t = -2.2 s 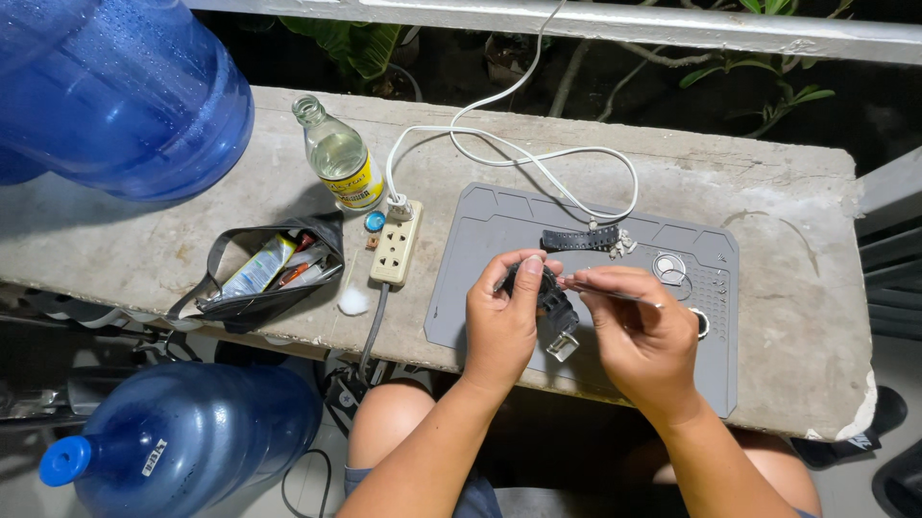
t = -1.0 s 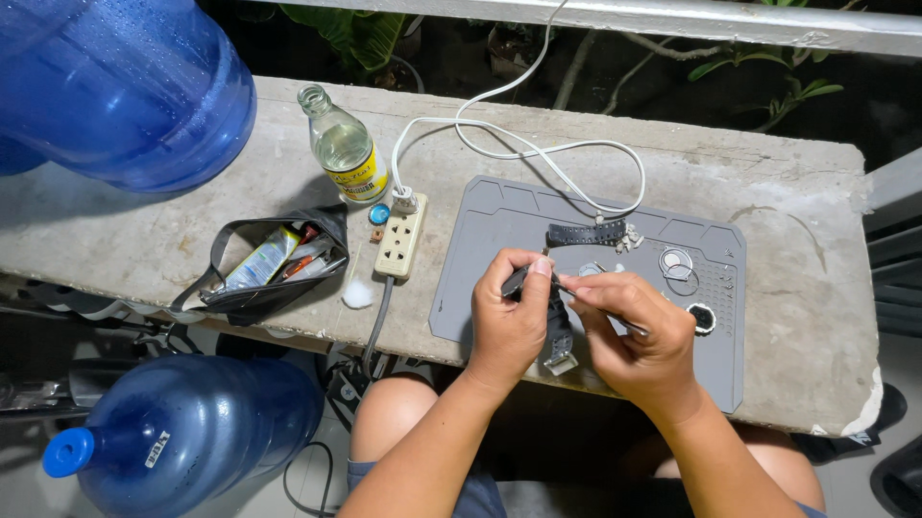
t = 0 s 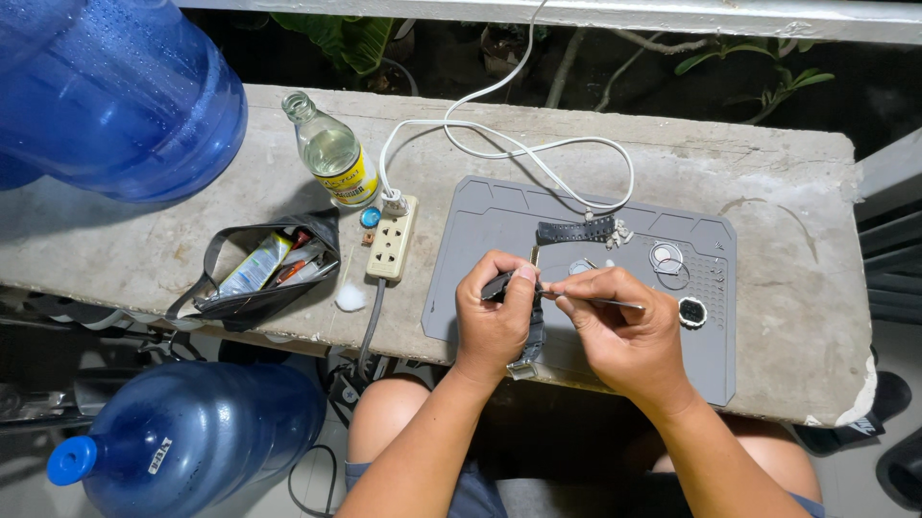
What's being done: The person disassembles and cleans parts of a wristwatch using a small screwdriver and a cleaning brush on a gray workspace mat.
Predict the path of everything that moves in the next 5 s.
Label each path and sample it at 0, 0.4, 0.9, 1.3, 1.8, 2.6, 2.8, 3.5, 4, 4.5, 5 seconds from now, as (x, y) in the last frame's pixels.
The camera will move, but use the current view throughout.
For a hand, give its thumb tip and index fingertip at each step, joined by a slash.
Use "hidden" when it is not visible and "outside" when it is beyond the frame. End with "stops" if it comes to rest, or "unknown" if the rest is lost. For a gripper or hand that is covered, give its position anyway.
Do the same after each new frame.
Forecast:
metal tweezers: (602, 301) (602, 308) (607, 302) (596, 311) (589, 315) (602, 299) (608, 302) (606, 307) (605, 298) (600, 320) (594, 330)
left hand: (522, 267)/(532, 273) (532, 271)/(532, 263) (534, 269)/(533, 261) (518, 255)/(519, 249) (514, 254)/(523, 248) (523, 263)/(529, 258) (536, 264)/(535, 251) (534, 267)/(529, 257) (545, 267)/(538, 259) (538, 263)/(532, 256) (538, 265)/(529, 259)

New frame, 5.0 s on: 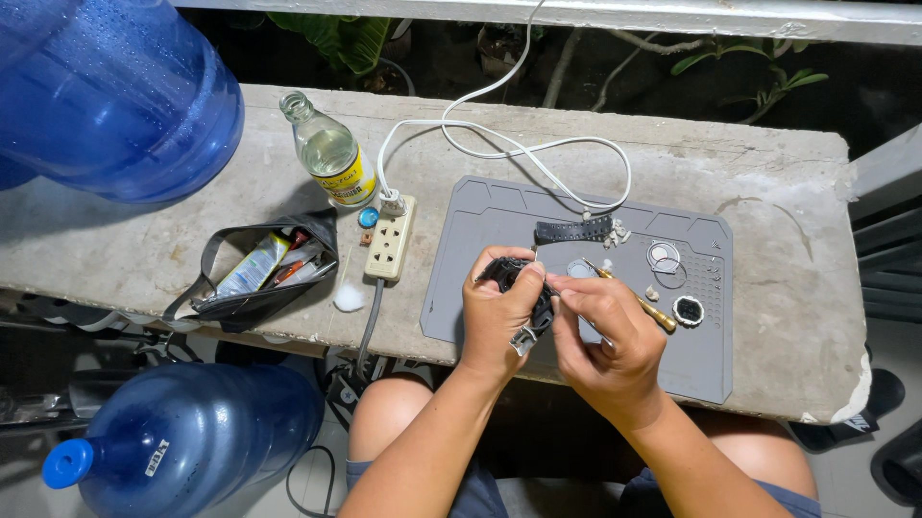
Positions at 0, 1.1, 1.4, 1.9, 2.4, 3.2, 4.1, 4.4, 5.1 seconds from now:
black wristwatch: (521, 285) (531, 285) (536, 288) (545, 276) (561, 266) (568, 269) stops
metal tweezers: (592, 329) (633, 294) (607, 295) (614, 296) (625, 297) (635, 288) stops
left hand: (535, 265)/(526, 258) (529, 256)/(538, 254) (534, 260)/(539, 259) (532, 249)/(541, 251) (587, 276)/(566, 252) (596, 274)/(576, 256) (571, 262)/(557, 251) (573, 264)/(553, 251) (568, 259)/(554, 243)
right hand: (555, 291)/(559, 303) (629, 277)/(614, 293) (566, 288)/(561, 273) (571, 286)/(568, 276) (593, 274)/(592, 276) (600, 285)/(594, 285) (592, 280)/(589, 272) (586, 282)/(585, 274) (592, 274)/(588, 267)

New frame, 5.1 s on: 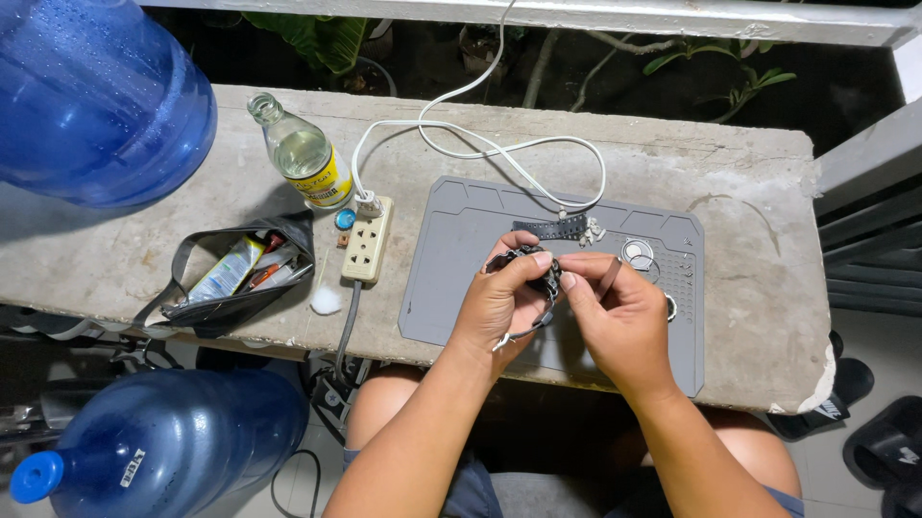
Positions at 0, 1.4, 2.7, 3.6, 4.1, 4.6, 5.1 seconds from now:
black wristwatch: (543, 273) (536, 264) (556, 263) (551, 265) (549, 266) (555, 275) (566, 270)
left hand: (546, 258)/(532, 243) (512, 247)/(525, 241) (539, 243)/(551, 219) (525, 230)/(545, 219) (508, 241)/(556, 223) (512, 261)/(558, 234) (536, 263)/(551, 240)
right hand: (569, 273)/(565, 266) (560, 272)/(558, 270) (581, 261)/(580, 260) (576, 267)/(578, 263) (581, 270)/(580, 270) (583, 270)/(576, 258) (583, 276)/(588, 244)

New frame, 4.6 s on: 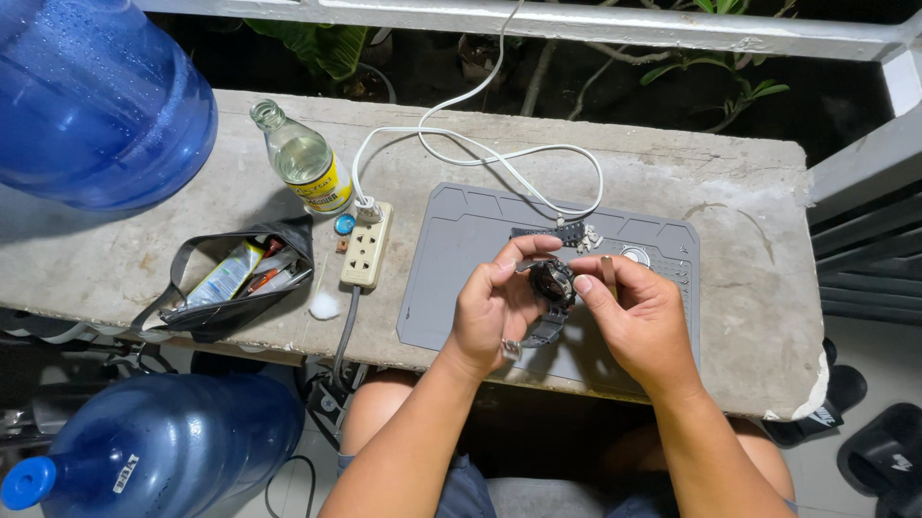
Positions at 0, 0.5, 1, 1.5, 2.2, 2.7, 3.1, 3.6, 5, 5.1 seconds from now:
black wristwatch: (552, 282) (564, 277) (528, 276) (531, 277) (542, 271) (539, 267) (544, 277) (551, 261) stops
metal tweezers: (609, 281) (615, 281) (580, 303) (582, 299) (595, 283) (586, 287) (595, 283) (601, 283) stops
left hand: (510, 267)/(555, 241) (534, 270)/(549, 247) (540, 299)/(520, 247) (540, 306)/(525, 258) (544, 288)/(526, 241) (545, 297)/(527, 244) (558, 297)/(544, 258) (539, 287)/(549, 274) (558, 287)/(546, 240) (551, 264)/(543, 228)
right hand: (580, 277)/(573, 265) (580, 283)/(585, 251) (542, 303)/(544, 277) (550, 306)/(555, 297) (557, 291)/(563, 278) (558, 298)/(562, 276) (570, 293)/(568, 270) (559, 291)/(564, 275) (575, 283)/(581, 284) (570, 287)/(580, 288)

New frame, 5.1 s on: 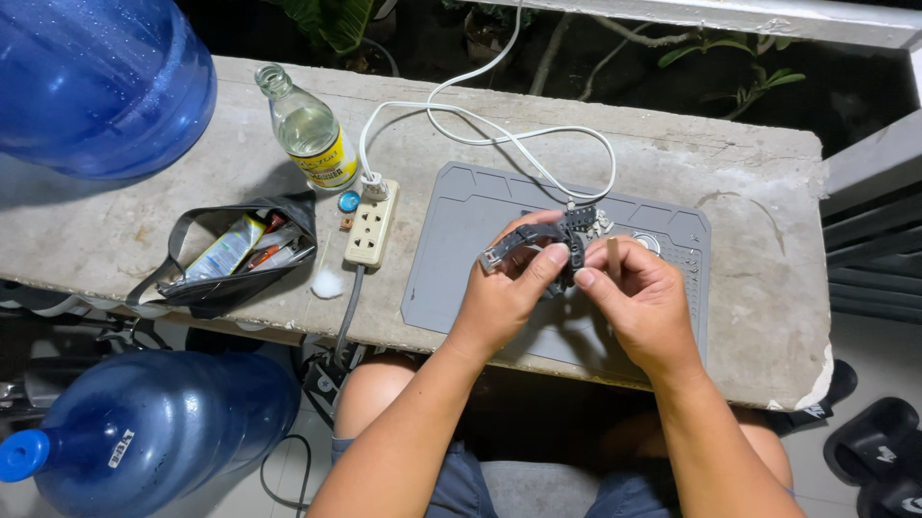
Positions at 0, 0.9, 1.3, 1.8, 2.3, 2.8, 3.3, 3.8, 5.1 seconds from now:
black wristwatch: (566, 248) (575, 263) (572, 261) (568, 267) (542, 258) (542, 256) (537, 253) (504, 245) (509, 261)
metal tweezers: (614, 265) (644, 261) (641, 271) (637, 260) (643, 257) (635, 255) (652, 251) (656, 252) (591, 262)
black watch bezel cover: (576, 249) (592, 269) (587, 265) (589, 266) (591, 267) (591, 278) (587, 275) (589, 278) (550, 301)
left hand: (562, 246)/(555, 209) (583, 248)/(577, 233) (569, 248)/(568, 240) (555, 239)/(559, 231) (528, 225)/(558, 228) (526, 224)/(559, 233) (517, 219)/(554, 229) (488, 209)/(521, 220) (470, 229)/(481, 234)
right hand: (579, 271)/(589, 272) (594, 267)/(601, 258) (591, 265)/(598, 256) (600, 266)/(606, 250) (610, 264)/(610, 241) (603, 263)/(603, 243) (602, 264)/(602, 243) (608, 249)/(604, 239) (578, 268)/(571, 254)

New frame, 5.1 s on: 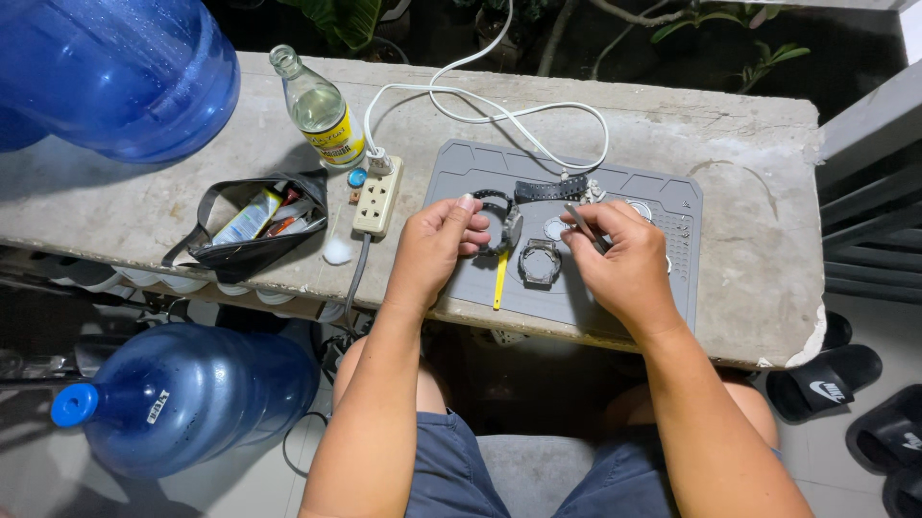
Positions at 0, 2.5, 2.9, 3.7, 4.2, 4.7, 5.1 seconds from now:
black wristwatch: (506, 227) (517, 219) (517, 219) (507, 222) (471, 193) (450, 193) (432, 192)
metal tweezers: (583, 226) (595, 204) (590, 228) (597, 222) (584, 227) (544, 224) (526, 240)
right hand: (571, 233)/(564, 218) (589, 220)/(576, 209) (578, 238)/(567, 232) (598, 209)/(588, 210) (590, 220)/(585, 216) (553, 241)/(562, 227) (540, 255)/(529, 232)

